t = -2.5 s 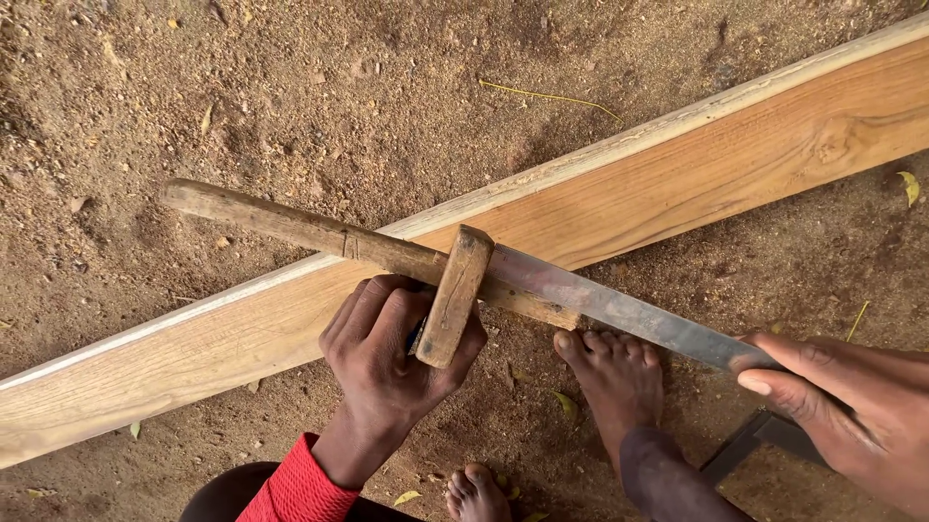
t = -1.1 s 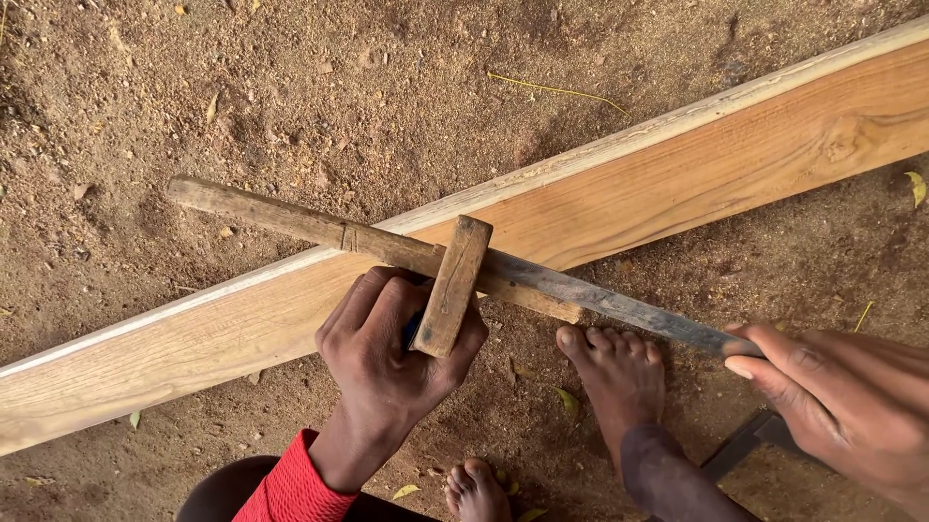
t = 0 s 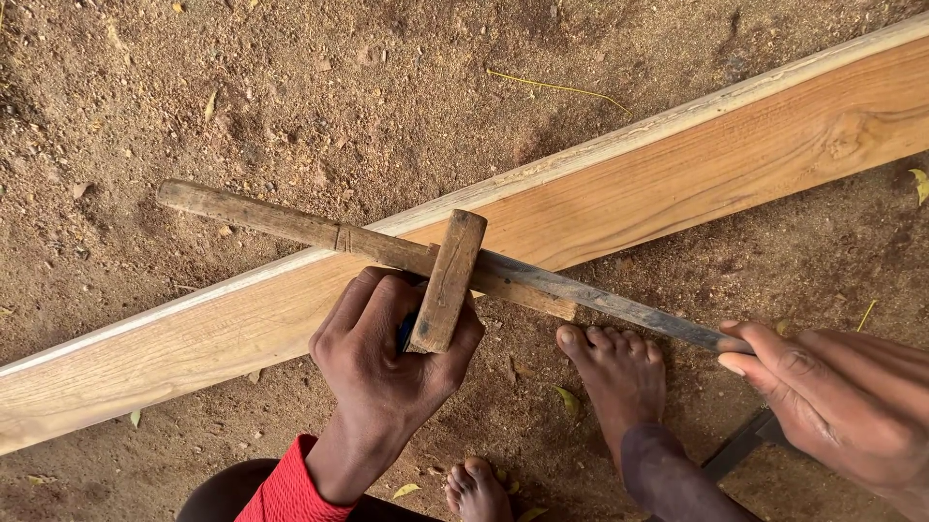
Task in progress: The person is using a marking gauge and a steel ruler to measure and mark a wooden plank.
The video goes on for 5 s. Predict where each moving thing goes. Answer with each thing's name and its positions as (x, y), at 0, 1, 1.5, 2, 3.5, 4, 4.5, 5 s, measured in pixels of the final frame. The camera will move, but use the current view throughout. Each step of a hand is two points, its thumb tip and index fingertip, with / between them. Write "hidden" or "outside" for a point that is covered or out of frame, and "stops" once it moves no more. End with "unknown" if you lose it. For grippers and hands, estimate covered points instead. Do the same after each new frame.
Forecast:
wooden marking gauge: (449, 274) (448, 271) (456, 279) (442, 283) (444, 294) (451, 301) (342, 305) (347, 305)
steel ruler (try square): (624, 307) (736, 212) (477, 127) (452, 139) (432, 91) (455, 129) (577, 286) (581, 292)
blue tape measure: (405, 334) (402, 340) (400, 340) (392, 339) (396, 342) (395, 363) hidden hidden
left hand: (462, 304)/(432, 289) (463, 307)/(426, 270) (457, 319)/(467, 289) (438, 312)/(451, 277) (454, 342)/(449, 277) (457, 353)/(448, 294) (365, 339)/(311, 284) (366, 336)/(315, 284)
right hand: (735, 369)/(742, 327) (739, 373)/(741, 342) (517, 300)/(506, 255) (498, 304)/(478, 263) (476, 248)/(481, 254) (522, 276)/(518, 274) (700, 337)/(690, 309) (708, 342)/(698, 315)

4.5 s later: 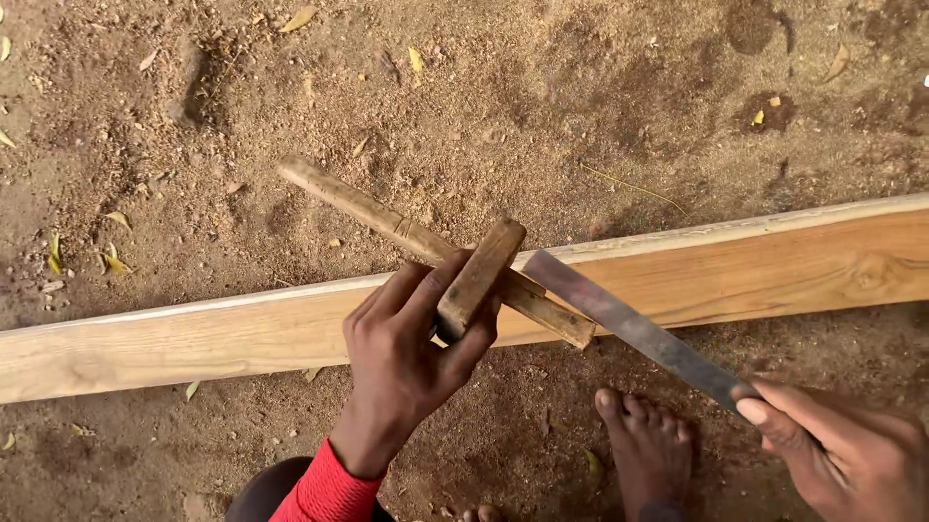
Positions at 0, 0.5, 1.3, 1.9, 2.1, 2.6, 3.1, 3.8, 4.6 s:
wooden marking gauge: (479, 276) (483, 276) (491, 281) (492, 279) (493, 282) (496, 288) (494, 295) stops
steel ruler (try square): (646, 335) (649, 342) (638, 351) (640, 354) (640, 357) (642, 362) stops
left hand: (488, 306)/(463, 253) (488, 306)/(468, 253) (491, 309)/(475, 258) (494, 306)/(477, 256) (494, 306)/(479, 256) (499, 310)/(483, 258) (501, 314)/(481, 266) stops
right hand: (758, 407)/(751, 381) (765, 413)/(759, 389) (758, 427)/(751, 398) (759, 430)/(753, 402) (757, 430)/(755, 402) (758, 432)/(756, 407) (758, 426)/(762, 396) (761, 436)/(763, 404) (760, 435)/(762, 404)

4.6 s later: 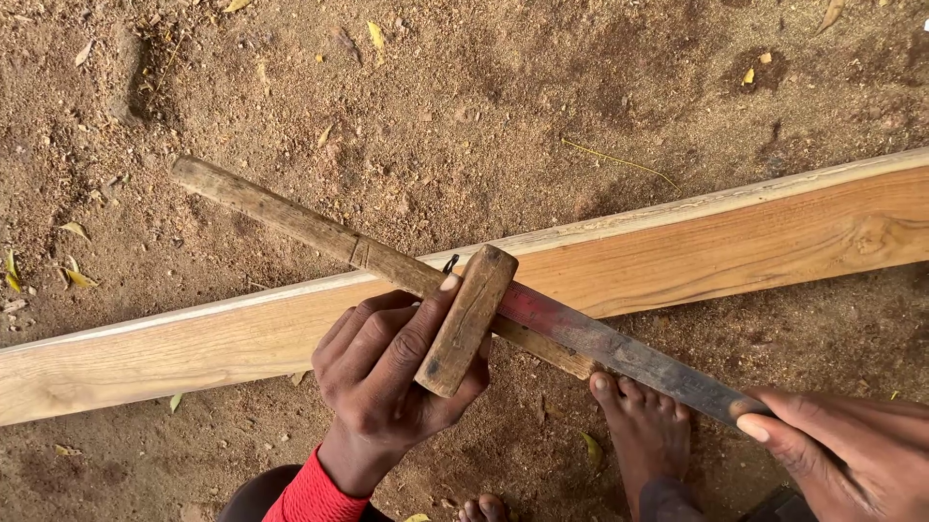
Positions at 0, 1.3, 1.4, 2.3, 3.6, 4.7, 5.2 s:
wooden marking gauge: (467, 313) (767, 427) (816, 455) outside (858, 505) hidden hidden
steel ruler (try square): (627, 355) (810, 402) stops
long wooden plank: (530, 276) (530, 276) (530, 276) (627, 230) (638, 127) (725, 150) (607, 268)
blue tape measure: hidden (668, 441) (741, 484) (542, 356) stops
thin black pen: (450, 265) hidden hidden (575, 315) stops
left hand: (477, 333)/(450, 284) (792, 482)/(752, 425) (864, 518)/(803, 440) (579, 308)/(577, 210) (594, 182)/(519, 146) (588, 208)/(550, 162) (602, 296)/(555, 250)
right hand: (752, 416)/(751, 384) (775, 517)/(822, 418) outside/(835, 427) outside outside unknown

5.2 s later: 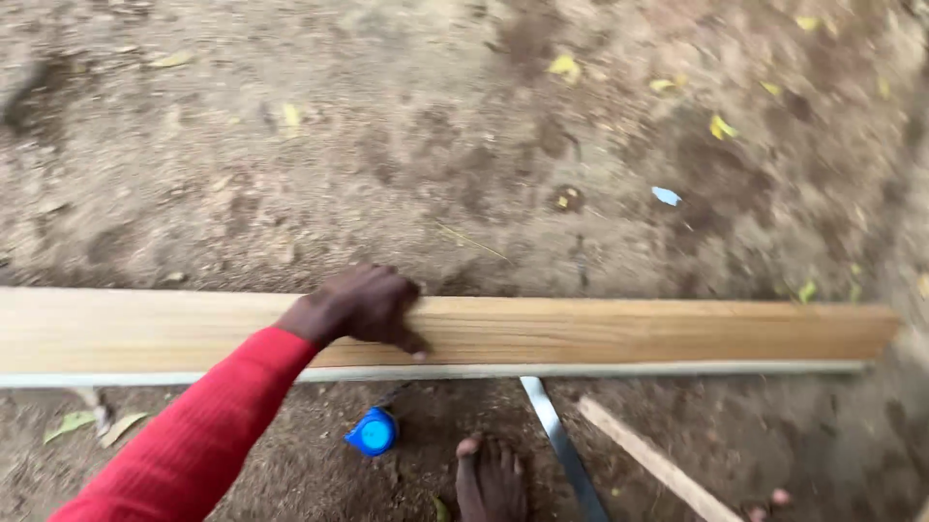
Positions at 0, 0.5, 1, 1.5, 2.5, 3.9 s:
wooden marking gauge: hidden (750, 500) (697, 459) (708, 447) (742, 514) (573, 289)
long wooden plank: (436, 336) (437, 325) (432, 332) (443, 328) (513, 327) (378, 349)
left hand: (426, 358)/(392, 320) (432, 357)/(405, 321) (424, 373)/(426, 330) (423, 374)/(427, 330) (443, 357)/(424, 317) (393, 341)/(384, 304)

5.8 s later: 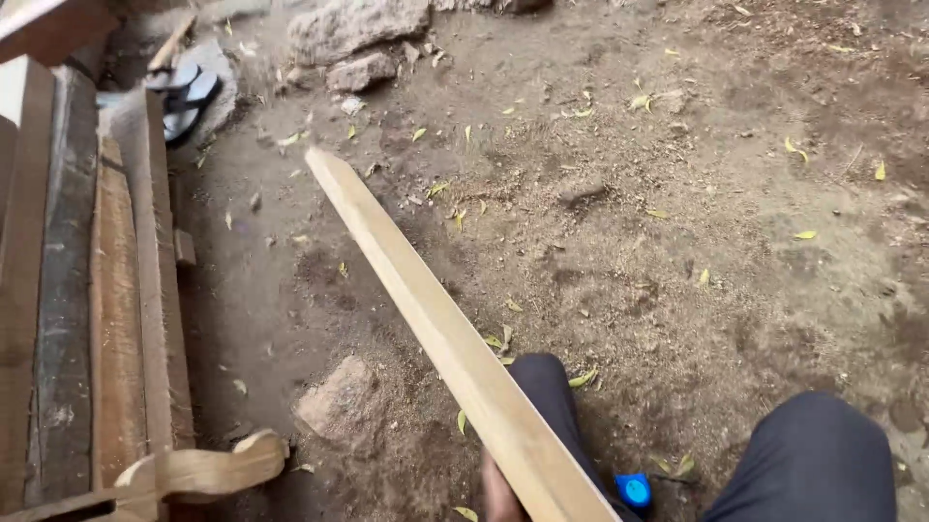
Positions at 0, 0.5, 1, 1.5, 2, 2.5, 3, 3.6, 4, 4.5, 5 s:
wooden marking gauge: hidden hidden outside outside outside outside outside (798, 519) outside outside outside
long wooden plank: (501, 413) (532, 481) (586, 482) (545, 504) (564, 509) (586, 514) (580, 490) (575, 480) (561, 477) (558, 454) (560, 441)
left hand: (484, 441)/(498, 431) (451, 409)/(488, 402) (547, 448)/(502, 420) (516, 470)/(521, 468) unknown

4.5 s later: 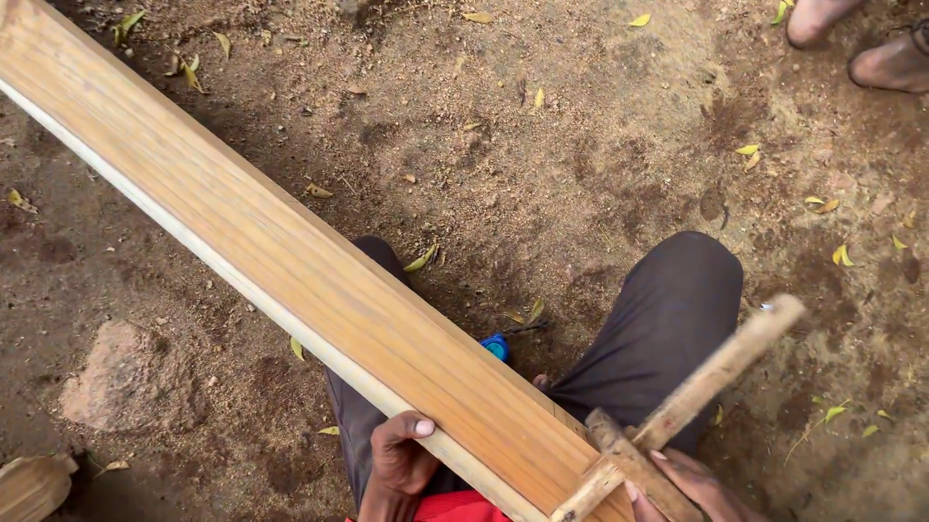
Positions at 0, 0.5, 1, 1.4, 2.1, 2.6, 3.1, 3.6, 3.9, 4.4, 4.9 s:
wooden marking gauge: (639, 461) (622, 443) (571, 400) (575, 396) (570, 393) (574, 398) (555, 397) (602, 431) (550, 389) (567, 390) (645, 426)
long wooden plank: (399, 348) (398, 336) (395, 339) (388, 333) (386, 339) (384, 339) (381, 338) (377, 331) (381, 329) (376, 325) (380, 333)
left hand: (420, 426)/(452, 395) (431, 420)/(456, 384) (435, 418)/(452, 378) (433, 418)/(448, 373) (436, 427)/(439, 373) (438, 430)/(443, 375) (437, 430)/(444, 378) (437, 429)/(442, 372) (437, 430)/(446, 374) (435, 426)/(433, 370) (438, 431)/(445, 379)
right hand: (631, 481)/(645, 455) (607, 469)/(620, 411) (551, 422)/(566, 373) (560, 422)/(576, 375) (543, 424)/(564, 371) (547, 429)/(569, 380) (520, 430)/(547, 368) (560, 466)/(586, 399) (514, 427)/(542, 360) (538, 436)/(565, 375) (644, 476)/(648, 390)

